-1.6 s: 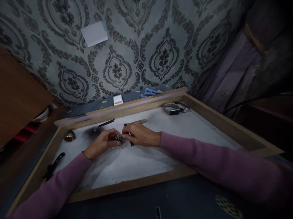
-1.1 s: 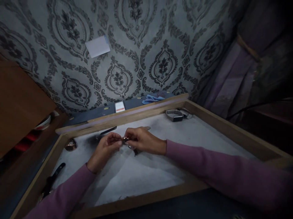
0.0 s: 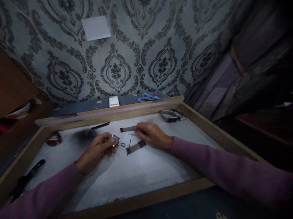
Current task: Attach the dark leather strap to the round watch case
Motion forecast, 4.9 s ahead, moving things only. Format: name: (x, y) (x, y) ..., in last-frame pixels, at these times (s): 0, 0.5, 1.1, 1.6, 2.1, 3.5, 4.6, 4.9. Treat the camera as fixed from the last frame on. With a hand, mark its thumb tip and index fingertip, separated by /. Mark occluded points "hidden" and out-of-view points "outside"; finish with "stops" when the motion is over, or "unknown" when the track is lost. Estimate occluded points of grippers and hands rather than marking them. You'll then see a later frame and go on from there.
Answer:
leather strap half with buckle: (136, 147) (136, 147) (136, 147) (136, 147) (136, 147) (131, 150) stops
right hand: (137, 133)/(136, 134) (138, 135)/(138, 137) (137, 133)/(135, 136) (136, 135)/(134, 137) (136, 136)/(135, 138) (133, 150)/(136, 147) (134, 148)/(134, 150) (134, 146)/(136, 149)

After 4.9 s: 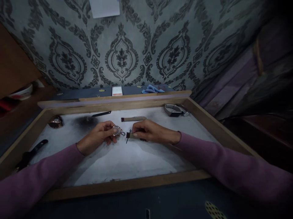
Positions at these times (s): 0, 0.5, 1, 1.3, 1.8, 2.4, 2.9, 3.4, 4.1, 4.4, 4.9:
leather strap half with buckle: (132, 136) (134, 133) (134, 122) (133, 125) (128, 127) (127, 128) (126, 129) stops
right hand: (134, 135)/(136, 137) (129, 130)/(133, 132) (129, 119)/(130, 119) (127, 122)/(128, 123) (124, 127)/(126, 129) (124, 127)/(123, 126) (123, 128)/(122, 128) (124, 129)/(122, 129) stops

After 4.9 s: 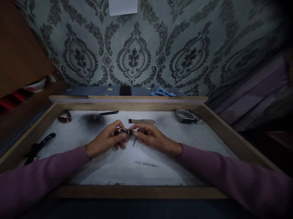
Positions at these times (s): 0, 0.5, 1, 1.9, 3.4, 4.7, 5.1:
right hand: (132, 133)/(128, 132) (132, 133)/(128, 132) (133, 133)/(127, 132) (133, 134)/(127, 132) (133, 134)/(127, 132) (132, 136)/(134, 139) (131, 137)/(135, 140)

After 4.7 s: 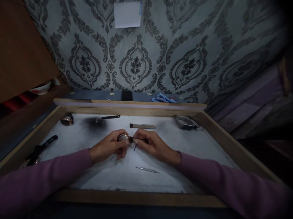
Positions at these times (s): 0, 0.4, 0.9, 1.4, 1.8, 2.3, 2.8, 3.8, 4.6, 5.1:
leather strap half with buckle: (135, 141) (134, 141) (134, 142) (136, 143) (138, 144) (137, 144) (138, 143) (139, 145) stops
thin silver spring bar tool: (148, 170) (148, 170) (148, 170) (148, 170) (144, 170) (141, 141) (139, 133) (137, 136) stops
right hand: (134, 141)/(136, 144) (132, 142)/(136, 145) (133, 142)/(136, 146) (138, 139)/(137, 136) (149, 174)/(152, 175) (143, 145)/(147, 147) (139, 133)/(137, 135) (138, 134)/(141, 141) stops

